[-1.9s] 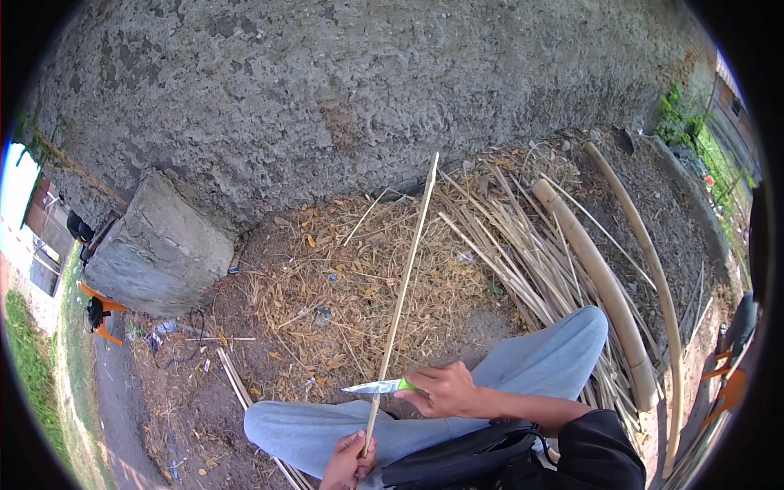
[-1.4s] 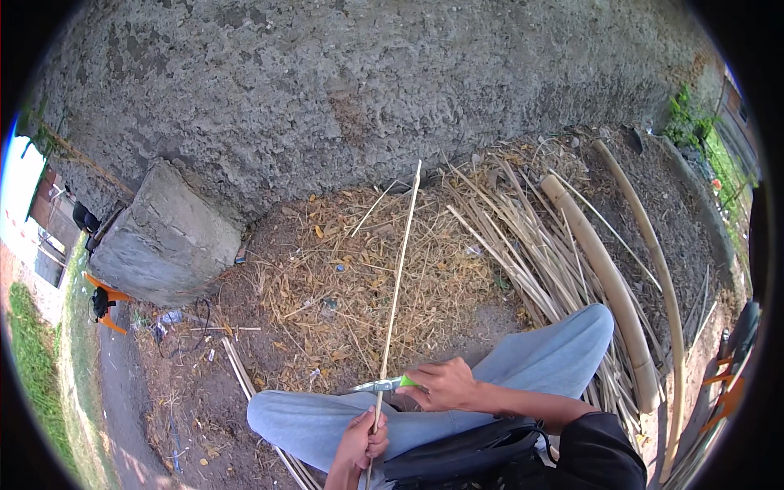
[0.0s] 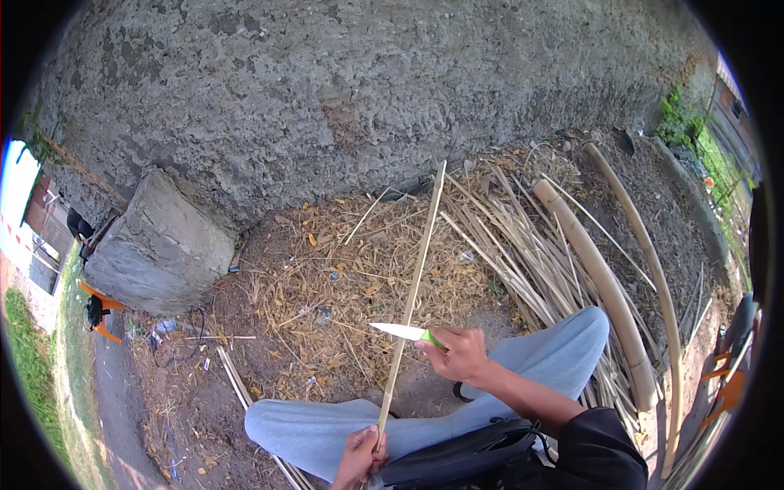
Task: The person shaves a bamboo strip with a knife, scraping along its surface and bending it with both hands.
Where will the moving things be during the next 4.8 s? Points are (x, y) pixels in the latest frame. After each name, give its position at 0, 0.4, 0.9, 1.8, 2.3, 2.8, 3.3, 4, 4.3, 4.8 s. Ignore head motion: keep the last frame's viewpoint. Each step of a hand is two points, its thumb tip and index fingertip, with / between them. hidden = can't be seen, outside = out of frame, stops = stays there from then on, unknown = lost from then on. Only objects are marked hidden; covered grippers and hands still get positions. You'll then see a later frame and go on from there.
long thin bamboo strip: (399, 347) (397, 365) (394, 385) (368, 356) (398, 328) (408, 339) (400, 344) (401, 366) (403, 380) (397, 383)
knife with green handle: (421, 336) (440, 303) (470, 260) (467, 304) (407, 380) (420, 366) (416, 347) (441, 315) (462, 278) (449, 281)
left hand: (374, 427)/(386, 444) (364, 441)/(371, 459) (358, 451)/(366, 466) (361, 436)/(371, 447) (370, 422)/(374, 415) (381, 417)/(380, 412) (378, 425)/(381, 420) (369, 451)/(373, 465) (366, 461)/(368, 477) (359, 469)/(362, 486)
right hand: (422, 339)/(434, 339) (442, 304)/(451, 306) (464, 268)/(474, 276) (465, 311)/(469, 324) (407, 391)/(409, 374) (417, 378)/(423, 366) (412, 367)/(417, 353) (437, 329)/(447, 329) (446, 305)/(457, 309) (445, 295)/(455, 293)

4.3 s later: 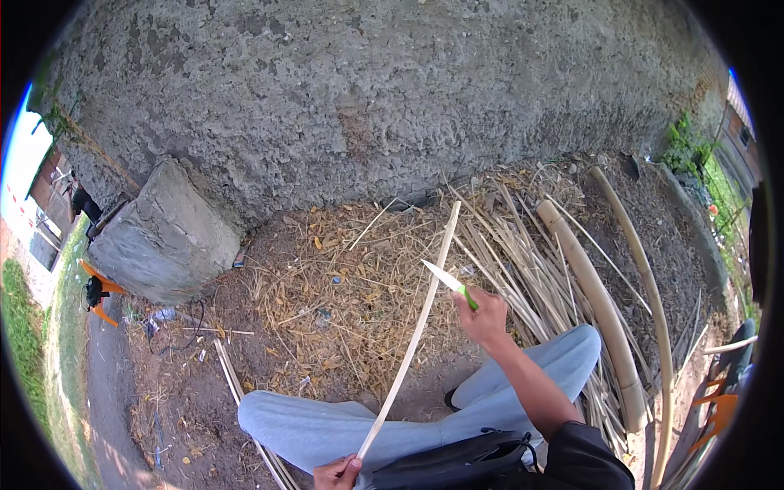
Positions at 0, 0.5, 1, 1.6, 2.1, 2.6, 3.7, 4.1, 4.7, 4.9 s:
long thin bamboo strip: (397, 383) (390, 385) (389, 393) (350, 368) (367, 345) (390, 334) (401, 340) (402, 320) (393, 328) (398, 324)
knife with green handle: (461, 289) (448, 290) (434, 312) (462, 310) (447, 290) (485, 297) (497, 306) (507, 301) (509, 297) (515, 294)
left hand: (354, 458)/(354, 475) (346, 465)/(348, 483) (343, 475)/outside (321, 462)/(323, 469) (320, 426)/(304, 415) (357, 354)/(348, 342) (356, 358)/(359, 354) (298, 347)/(295, 347) (328, 347)/(325, 339) (312, 345)/(308, 343)
right hand: (443, 313)/(454, 319) (443, 303)/(452, 303) (442, 299)/(452, 299) (467, 299)/(454, 315) (423, 313)/(420, 304) (463, 303)/(462, 310) (476, 308)/(476, 318) (489, 300)/(486, 311) (490, 299)/(489, 307) (494, 297)/(493, 304)

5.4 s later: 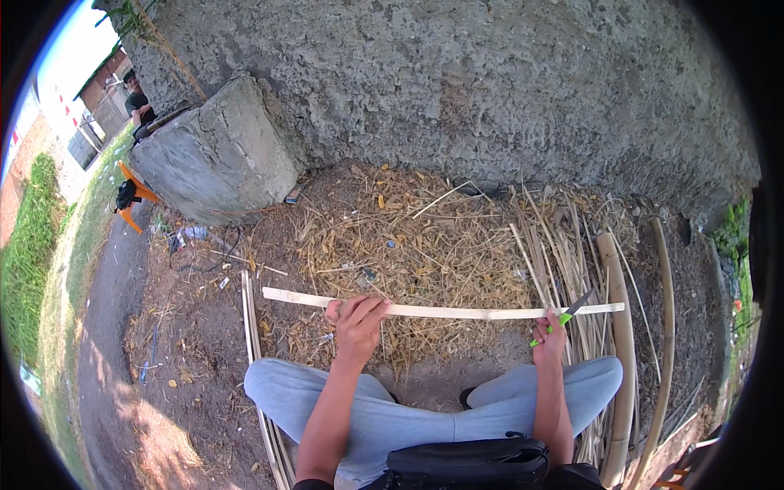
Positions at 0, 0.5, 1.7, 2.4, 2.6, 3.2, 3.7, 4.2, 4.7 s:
long thin bamboo strip: (447, 312) (448, 308) (462, 296) (473, 304) (469, 314) (442, 330) (449, 337) (442, 332) (437, 343)
knife with green handle: (568, 312) (575, 313) (573, 314) (564, 316) (556, 316) (509, 320) (456, 358) (480, 333) (448, 363)
left hand: (382, 314)/(386, 305) (382, 316)/(370, 317) (330, 309)/(330, 313) (368, 312)/(349, 292) (403, 318)/(397, 298) (380, 374)/(372, 369) (392, 400)/(396, 411) (393, 404)/(397, 419) (385, 417)/(381, 436)
right hand: (551, 310)/(549, 315) (558, 307)/(555, 314) (558, 308)/(553, 315) (549, 309)/(543, 315) (538, 311)/(534, 319) (504, 325)/(496, 324) (453, 368)/(459, 355) (464, 350)/(469, 344) (454, 361)/(461, 352)

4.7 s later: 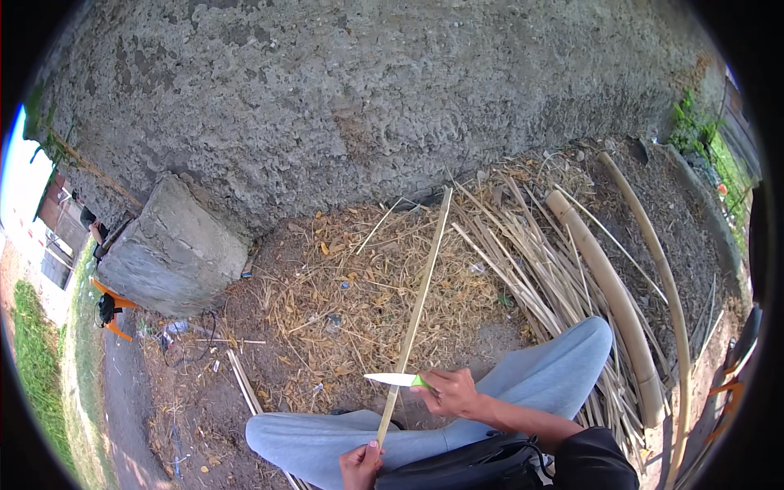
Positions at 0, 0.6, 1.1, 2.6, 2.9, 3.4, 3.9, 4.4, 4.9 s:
long thin bamboo strip: (401, 365) (404, 378) (403, 406) (404, 379) (399, 400) (398, 388) (402, 379) (388, 377) (396, 387)
knife with green handle: (414, 381) (442, 338) (475, 302) (417, 389) (434, 329) (422, 365) (411, 395) (405, 395) (429, 328)
left hand: (373, 445)/(377, 462) (372, 460)/(378, 473) (359, 477)/outside (372, 463)/(380, 476) (374, 465)/(382, 476) (376, 464)/(386, 472) (373, 464)/(385, 475) (370, 456)/(384, 469) (374, 462)/(384, 472)
right hand: (418, 377)/(424, 367) (438, 348)/(446, 346) (477, 305)/(482, 313) (413, 400)/(417, 389) (429, 349)/(435, 344) (422, 375)/(430, 369) (416, 393)/(423, 383) (407, 405)/(417, 395) (421, 353)/(429, 346)

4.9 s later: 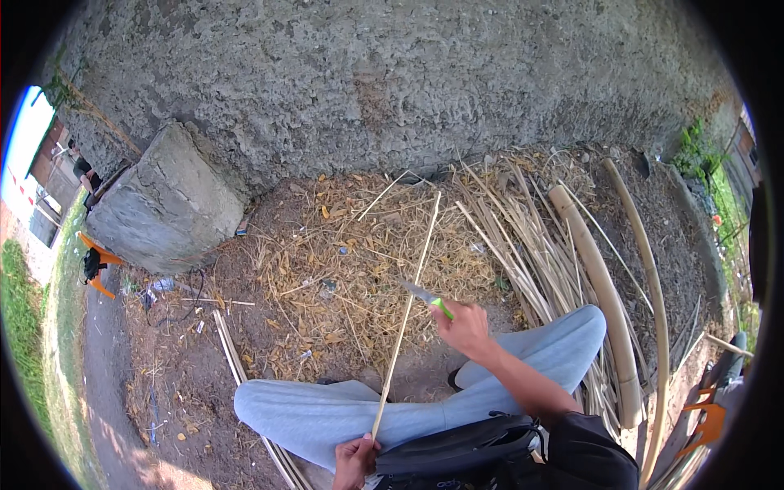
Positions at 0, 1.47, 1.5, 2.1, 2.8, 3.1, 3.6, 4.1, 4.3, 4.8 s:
long thin bamboo strip: (394, 359) (411, 352) (411, 348) (400, 329) (417, 342) (420, 342) (414, 345) (416, 356) (419, 370) (419, 375)
knife with green handle: (435, 300) (416, 374) (413, 380) (420, 338) (420, 369) (426, 357) (444, 325) (438, 341) (464, 299) (454, 335)
left hand: (368, 437)/(377, 449) (377, 449)/(381, 437) (377, 448)/(381, 436) (360, 428)/(359, 439) (372, 425)/(376, 443) (375, 428)/(379, 446) (371, 438)/(382, 447) (370, 444)/(381, 448) (369, 451)/(379, 456) (367, 452)/(374, 467)
right hand: (426, 325)/(433, 319) (421, 386)/(426, 371) (420, 386)/(424, 371) (416, 357)/(422, 345) (425, 365)/(434, 358) (431, 358)/(441, 352) (445, 332)/(454, 328) (446, 337)/(456, 332) (463, 307)/(471, 306) (461, 332)/(467, 322)

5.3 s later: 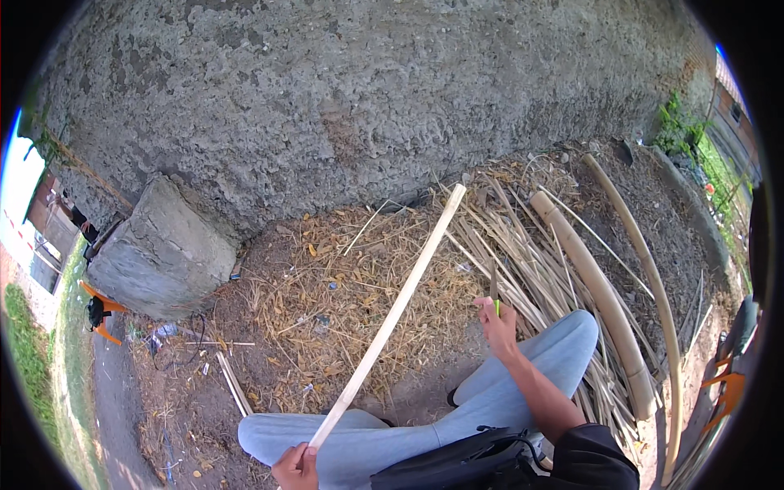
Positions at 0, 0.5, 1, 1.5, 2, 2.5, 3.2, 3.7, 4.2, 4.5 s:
long thin bamboo strip: (372, 353) (399, 338) (412, 342) (415, 335) (414, 320) (400, 324) (400, 330) stops
knife with green handle: (495, 299) (528, 288) (523, 292) (522, 291) (541, 288) (537, 288) stops
left hand: (314, 448)/(310, 444) (347, 367)/(338, 355) (353, 364)/(345, 369) (348, 360)/(347, 365) (333, 347)/(309, 333) (283, 350)/(284, 343) (289, 349)/(295, 350) stops
right hand: (489, 298)/(478, 304) (508, 290)/(505, 287) (501, 296)/(504, 298) (500, 295)/(506, 302) (523, 288)/(523, 297) (523, 285)/(522, 294) (523, 286)/(522, 298) stops

